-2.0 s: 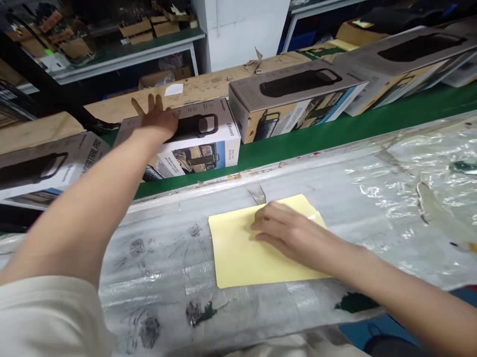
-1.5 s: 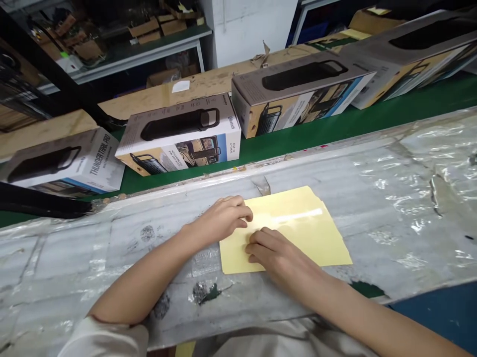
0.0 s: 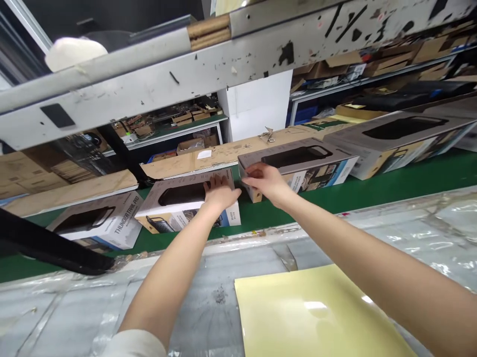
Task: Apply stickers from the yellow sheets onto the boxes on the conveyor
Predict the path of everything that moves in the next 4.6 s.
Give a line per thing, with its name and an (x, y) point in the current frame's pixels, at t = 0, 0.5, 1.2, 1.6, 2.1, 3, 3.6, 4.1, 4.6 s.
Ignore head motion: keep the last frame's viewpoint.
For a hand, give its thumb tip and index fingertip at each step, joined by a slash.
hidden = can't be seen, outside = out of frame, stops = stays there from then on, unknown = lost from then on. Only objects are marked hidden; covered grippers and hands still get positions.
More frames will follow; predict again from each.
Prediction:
speaker product box: (189, 202) (181, 202) (176, 204) (177, 207) (181, 211) (175, 209) stops
clear round sticker: (242, 181) (221, 179) hidden hidden hidden hidden hidden hidden hidden
left hand: (238, 188)/(224, 177) (226, 190)/(216, 179) (222, 192)/(216, 175) (220, 193)/(223, 192) (219, 191)/(224, 195) (284, 314)/(305, 312) (283, 313)/(305, 313) (284, 316)/(307, 313) (285, 330)/(300, 335)
right hand: (240, 178)/(245, 173) (220, 182)/(223, 174) (213, 180)/(213, 186) (243, 224)/(248, 222) outside outside outside outside (344, 321)/(359, 345)

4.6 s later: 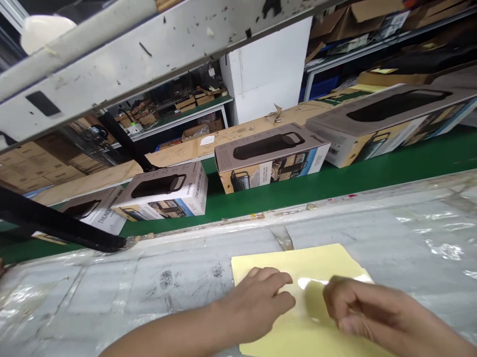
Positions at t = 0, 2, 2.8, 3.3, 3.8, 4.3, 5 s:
speaker product box: (271, 157) (259, 163) (243, 167) (243, 167) (246, 166) (244, 164) (243, 169)
clear round sticker: (315, 294) hidden hidden hidden (260, 194) (190, 162) hidden
left hand: (276, 301)/(291, 305) (250, 174)/(254, 163) (291, 289)/(308, 283) unknown
right hand: (330, 294)/(344, 315) (284, 201)/(282, 199) unknown

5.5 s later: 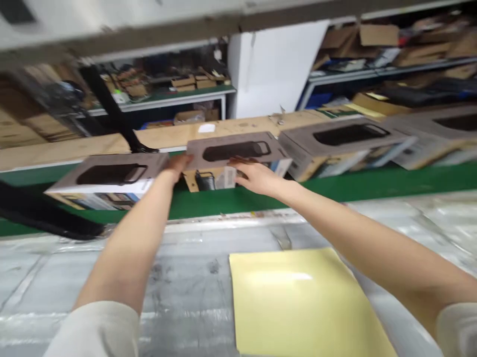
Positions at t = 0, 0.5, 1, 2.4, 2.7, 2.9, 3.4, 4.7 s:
speaker product box: (235, 161) (228, 159) (222, 162) (222, 162) (219, 164) (220, 172) (223, 181) (215, 183)
clear round sticker: hidden hidden hidden (326, 265) (295, 229) (275, 205) (208, 144) (196, 139)
right hand: (235, 175)/(225, 165) (329, 286)/(312, 286) (302, 267)/(304, 283) (344, 272)/(350, 281) unknown

